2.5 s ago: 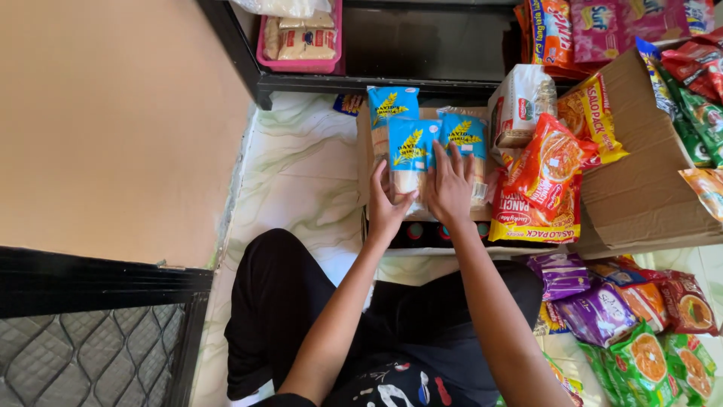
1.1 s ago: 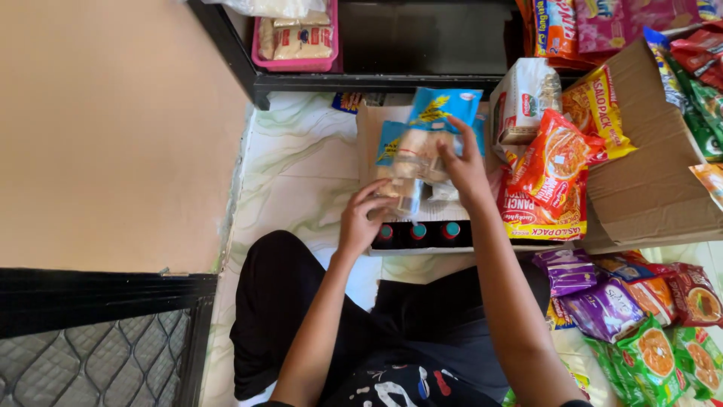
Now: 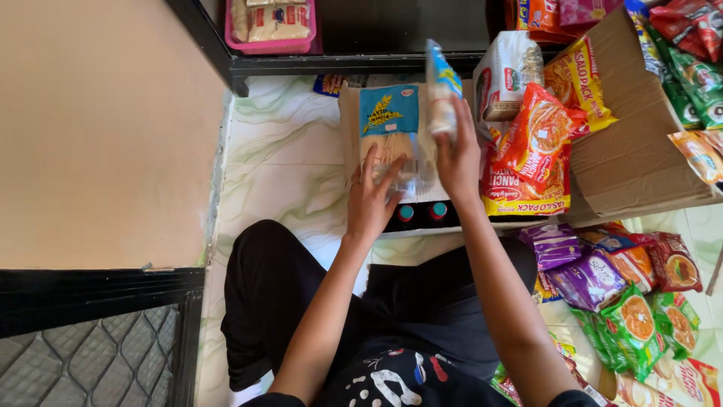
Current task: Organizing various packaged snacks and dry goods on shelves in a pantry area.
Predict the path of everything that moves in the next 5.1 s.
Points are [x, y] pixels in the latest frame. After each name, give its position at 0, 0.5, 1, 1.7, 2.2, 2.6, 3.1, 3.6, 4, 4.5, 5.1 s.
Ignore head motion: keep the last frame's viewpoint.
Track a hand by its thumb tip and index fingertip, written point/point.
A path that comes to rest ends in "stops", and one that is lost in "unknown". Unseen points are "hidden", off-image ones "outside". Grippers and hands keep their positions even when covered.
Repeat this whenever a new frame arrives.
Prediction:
blue flour noodle pack: [389, 136] [385, 121] [375, 116] [372, 121] stops
blue flour noodle pack: [443, 96] [439, 124] [439, 124] [439, 124] [439, 124] hidden hidden hidden hidden hidden hidden
small orange Pancit Canton packet: [539, 133] [539, 133] [523, 102] [461, 182] stops
red and yellow Kasalo noodle pack: [525, 184] [525, 184] [525, 184] [512, 167] [524, 138] [420, 107] [451, 105] stops
white Rebisco crackers bag: [507, 77] [507, 77] [507, 77] [507, 77] [507, 77] [507, 77] [507, 77] [518, 70] [533, 67] [386, 117] [365, 98]
left hand: [400, 197]/[403, 156] [422, 181]/[412, 131] [420, 167]/[406, 121] [442, 179]/[441, 137] [412, 187]/[412, 147] [397, 195]/[401, 154] [410, 180]/[399, 157] [511, 195]/[521, 163] [470, 188]/[469, 157] [364, 132]/[356, 108] [373, 133]/[310, 104]
right hand: [440, 133]/[456, 97] [468, 154]/[460, 126] [506, 130]/[528, 91] [483, 207]/[514, 136] [518, 179]/[528, 119] [429, 145]/[407, 113] [508, 141]/[502, 100] [486, 121]/[508, 67] [522, 98]/[536, 65] [415, 183]/[408, 139] [367, 158]/[444, 78]

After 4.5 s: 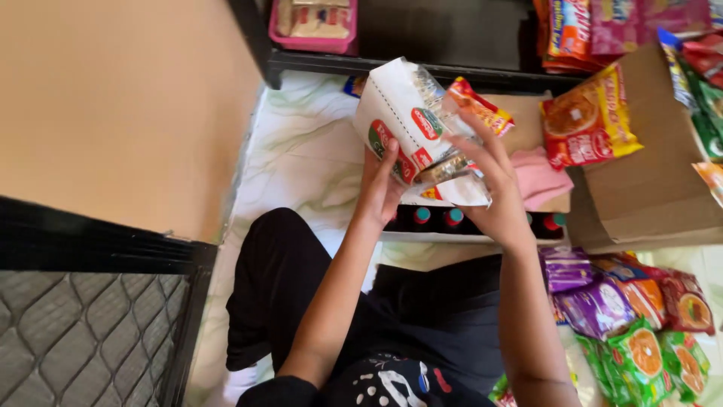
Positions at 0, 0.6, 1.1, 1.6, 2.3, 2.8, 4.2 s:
white Rebisco crackers bag: [416, 130] [399, 110] outside outside outside outside outside
left hand: [391, 144]/[383, 122] [401, 144]/[343, 113] outside outside outside [509, 57]/[543, 13] [495, 45]/[508, 10]
right hand: [438, 194]/[437, 151] [393, 167]/[476, 98] outside outside outside outside outside

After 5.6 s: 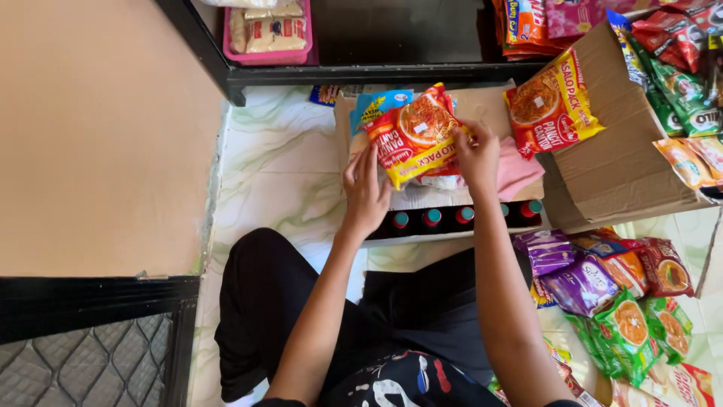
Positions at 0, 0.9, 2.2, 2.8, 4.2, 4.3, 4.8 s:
red and yellow Kasalo noodle pack: [415, 136] [418, 164] [414, 135] [418, 159] [427, 133] [427, 134] [445, 157]
left hand: [390, 179]/[372, 146] [369, 151]/[369, 148] [352, 132]/[355, 138] [415, 107]/[413, 101] [366, 115]/[383, 119] [368, 118]/[374, 122] [394, 132]/[404, 127]
right hand: [455, 134]/[460, 122] [460, 144]/[452, 141] [470, 138]/[461, 118] [486, 126]/[503, 86] [479, 154]/[461, 162] [489, 151]/[474, 157] [514, 146]/[494, 140]

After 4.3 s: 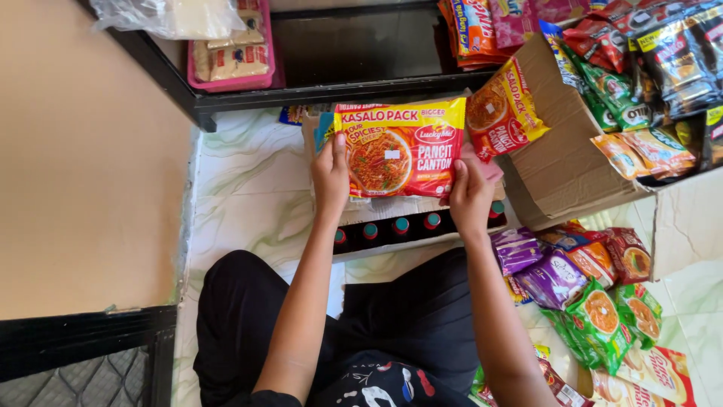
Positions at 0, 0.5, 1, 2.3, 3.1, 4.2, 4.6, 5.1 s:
red and yellow Kasalo noodle pack: [400, 148] [419, 169] [411, 178] [387, 162] [383, 174] outside outside outside
left hand: [341, 138]/[348, 140] [366, 150]/[376, 143] [361, 158]/[373, 145] [335, 179]/[351, 164] [331, 172]/[340, 172] [506, 5]/outside [513, 12]/outside [497, 38]/[496, 12]
right hand: [460, 161]/[447, 167] [483, 154]/[464, 149] [464, 147]/[459, 147] [454, 162]/[451, 168] [446, 156]/[421, 151] outside outside outside

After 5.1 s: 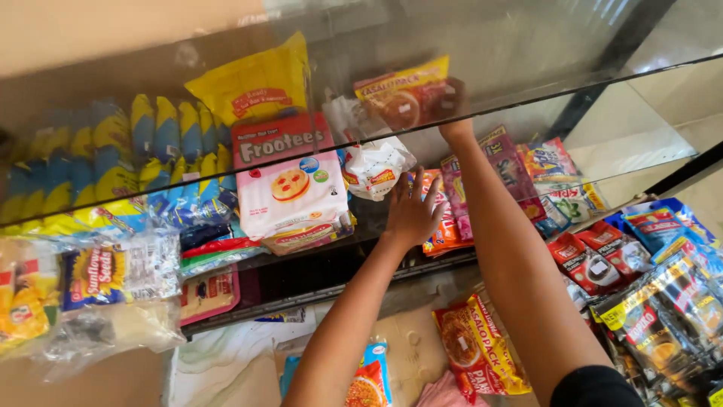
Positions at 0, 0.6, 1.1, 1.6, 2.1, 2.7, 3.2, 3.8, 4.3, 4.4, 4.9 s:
small orange Pancit Canton packet: [367, 391] [367, 391] [367, 391] [367, 391] [367, 391] [367, 391] [367, 391] [393, 363] outside outside [389, 389]
left hand: [444, 205]/[437, 176] [423, 238]/[422, 207] [365, 397]/[346, 364] outside/[366, 364] [368, 401]/[362, 361] [361, 398]/[364, 362] [365, 397]/[369, 361] outside/[396, 406] outside outside outside/[346, 394]
right hand: [435, 106]/[445, 83] [424, 234]/[434, 220] [403, 361]/[405, 334] [415, 349]/[413, 332] [416, 343]/[410, 323] [420, 342]/[414, 324] [425, 337]/[418, 319] [416, 382]/[403, 375] outside outside outside

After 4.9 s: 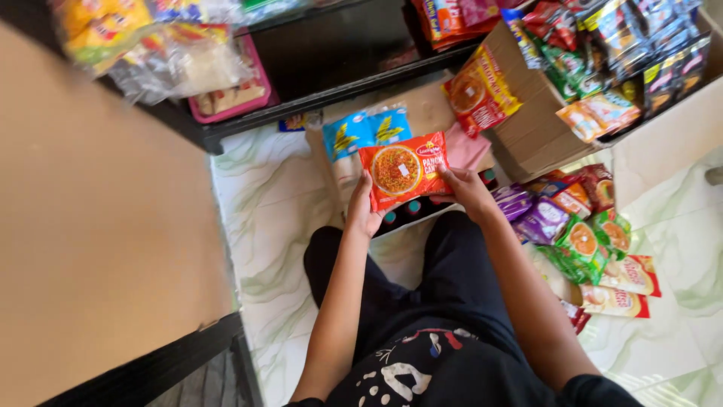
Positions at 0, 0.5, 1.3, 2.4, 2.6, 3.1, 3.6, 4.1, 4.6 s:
small orange Pancit Canton packet: [407, 171] [442, 143] hidden hidden hidden [462, 123] stops
red and yellow Kasalo noodle pack: [480, 92] [480, 92] [475, 125] [456, 142] [470, 128] outside outside outside outside
left hand: [364, 172]/[377, 163] [420, 141]/[402, 129] [442, 154]/[428, 135] [411, 165]/[400, 145] [424, 148]/[414, 134] [465, 12]/outside outside [454, 7]/outside [427, 95]/[426, 57]
right hand: [443, 167]/[430, 171] [488, 140]/[486, 112] [528, 111]/[519, 98] [507, 135]/[491, 128] [504, 95]/[500, 86] outside outside outside [453, 42]/[457, 20]

